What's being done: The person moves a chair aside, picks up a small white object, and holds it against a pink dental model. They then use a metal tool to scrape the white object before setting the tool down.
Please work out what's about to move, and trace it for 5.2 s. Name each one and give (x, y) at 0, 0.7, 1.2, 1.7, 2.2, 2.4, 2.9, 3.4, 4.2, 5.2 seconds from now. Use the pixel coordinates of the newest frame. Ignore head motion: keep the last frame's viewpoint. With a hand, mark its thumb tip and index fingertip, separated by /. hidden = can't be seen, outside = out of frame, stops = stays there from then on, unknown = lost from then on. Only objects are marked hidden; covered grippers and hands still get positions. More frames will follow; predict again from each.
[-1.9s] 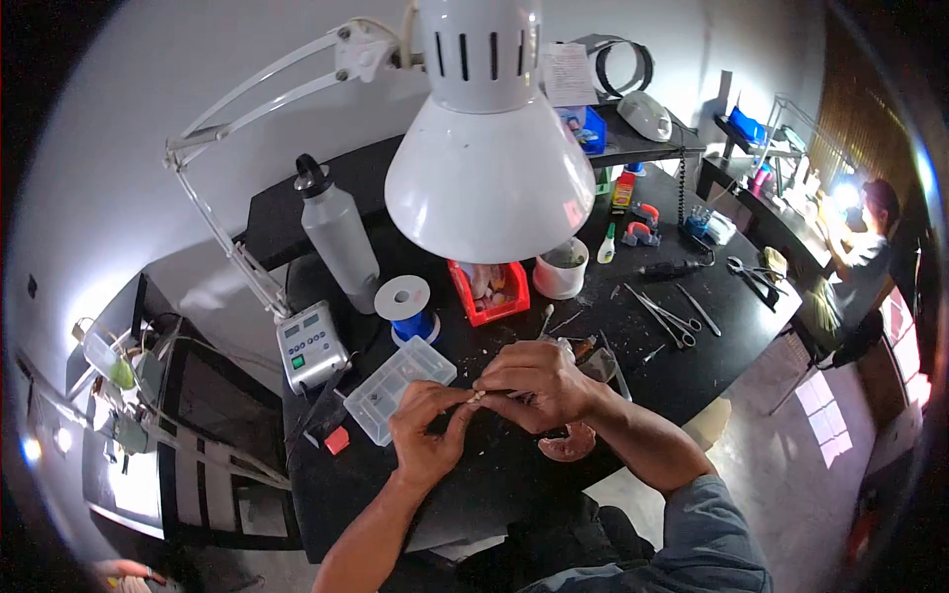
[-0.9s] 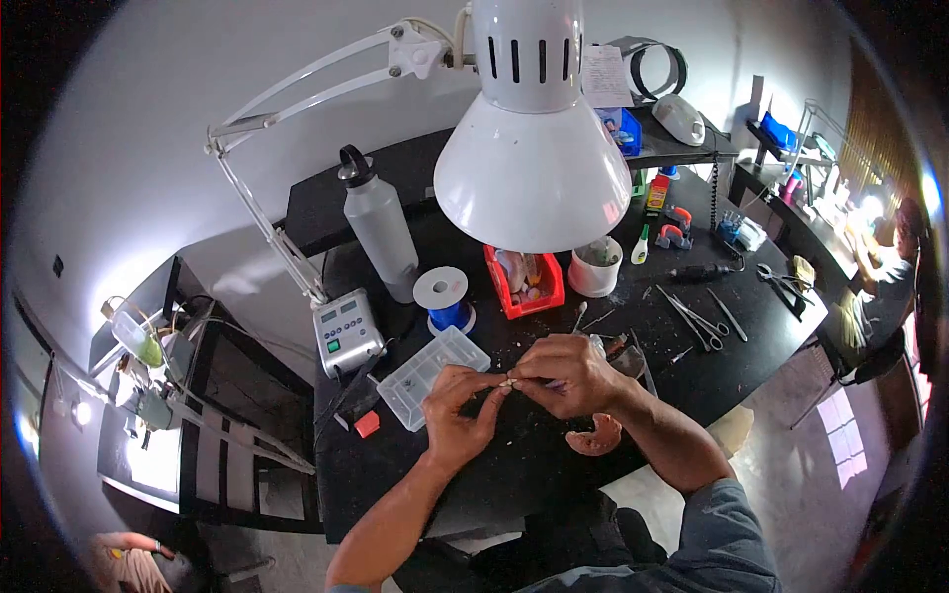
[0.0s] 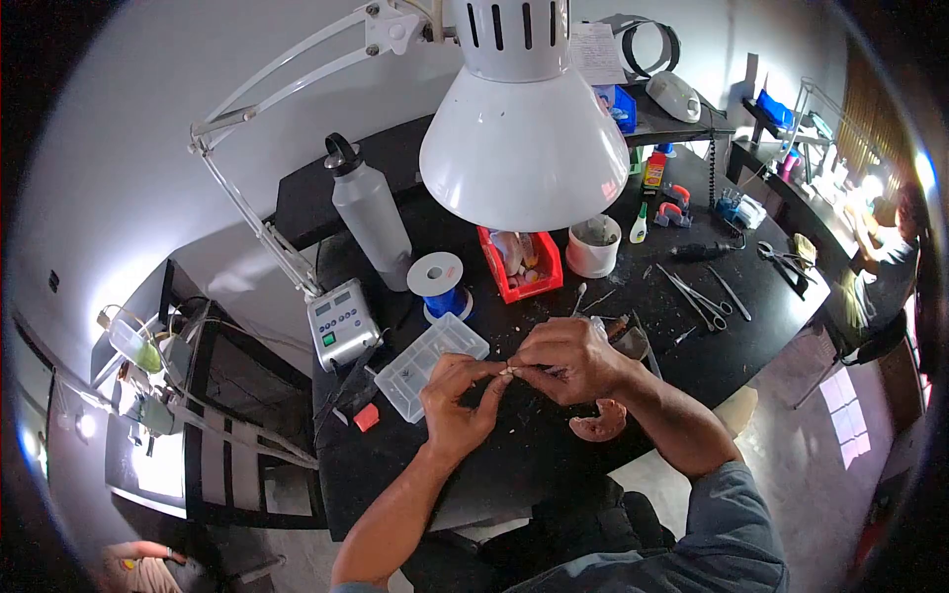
small white artificial tooth piece: (509, 372) (508, 372) (509, 373) (506, 370) (510, 369) (510, 371) (509, 373) (508, 371) (485, 360) (506, 367)
left hand: (505, 377)/(498, 366) (506, 378)/(501, 368) (506, 377)/(501, 368) (504, 376)/(499, 365) (506, 376)/(500, 367) (506, 378)/(500, 370) (505, 376)/(502, 369) (505, 377)/(501, 368) (479, 369)/(475, 360) (498, 379)/(497, 369)
right hand: (521, 370)/(519, 362) (523, 372)/(521, 363) (521, 373)/(521, 364) (521, 373)/(520, 366) (522, 371)/(518, 357) (522, 374)/(515, 359) (521, 374)/(517, 365) (523, 373)/(518, 365) (543, 324)/(540, 272) (519, 377)/(512, 359)

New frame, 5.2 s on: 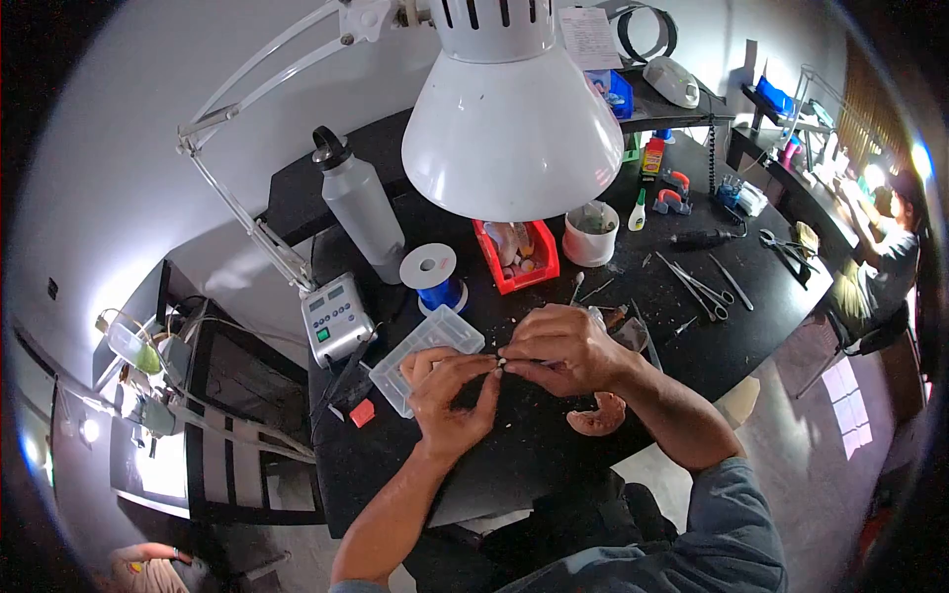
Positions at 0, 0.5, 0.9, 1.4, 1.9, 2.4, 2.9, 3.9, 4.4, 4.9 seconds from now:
right hand: (513, 372)/(505, 353) (519, 360)/(507, 319) (521, 330)/(572, 231) (548, 316)/(561, 266) (548, 335)/(549, 310) (520, 374)/(510, 358) (537, 325)/(528, 291) (521, 370)/(517, 360) (515, 390)/(515, 377) (516, 390)/(516, 378)

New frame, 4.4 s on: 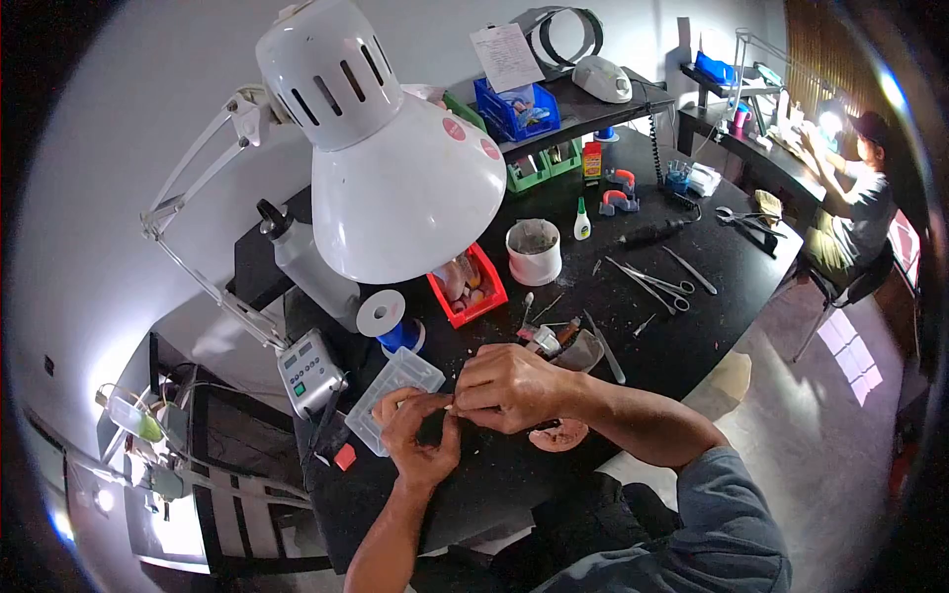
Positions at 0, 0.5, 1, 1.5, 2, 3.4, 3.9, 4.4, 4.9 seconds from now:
right hand: (467, 420)/(464, 409) (469, 420)/(466, 409) (462, 403)/(459, 397) (459, 400)/(446, 385) (513, 309)/(568, 231) (455, 404)/(446, 388) (456, 399)/(450, 388) stops

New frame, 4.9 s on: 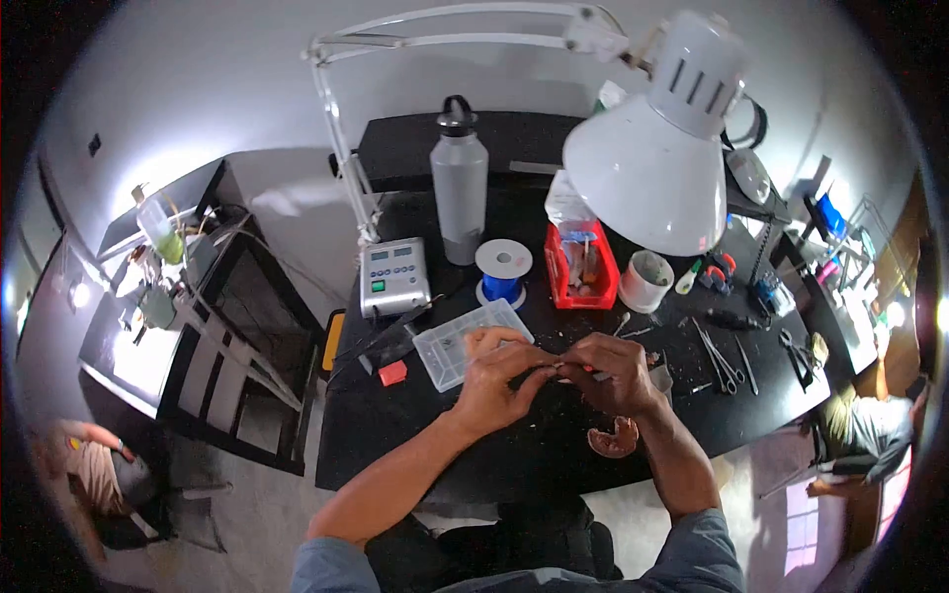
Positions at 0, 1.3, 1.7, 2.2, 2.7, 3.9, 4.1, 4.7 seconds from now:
small white artificial tooth piece: (558, 365) (491, 450) (494, 458) stops
left hand: (545, 375)/(552, 361) (488, 461)/(481, 457) (491, 466)/(482, 461) stops
right hand: (562, 370)/(567, 356) (674, 426)/(677, 430) stops

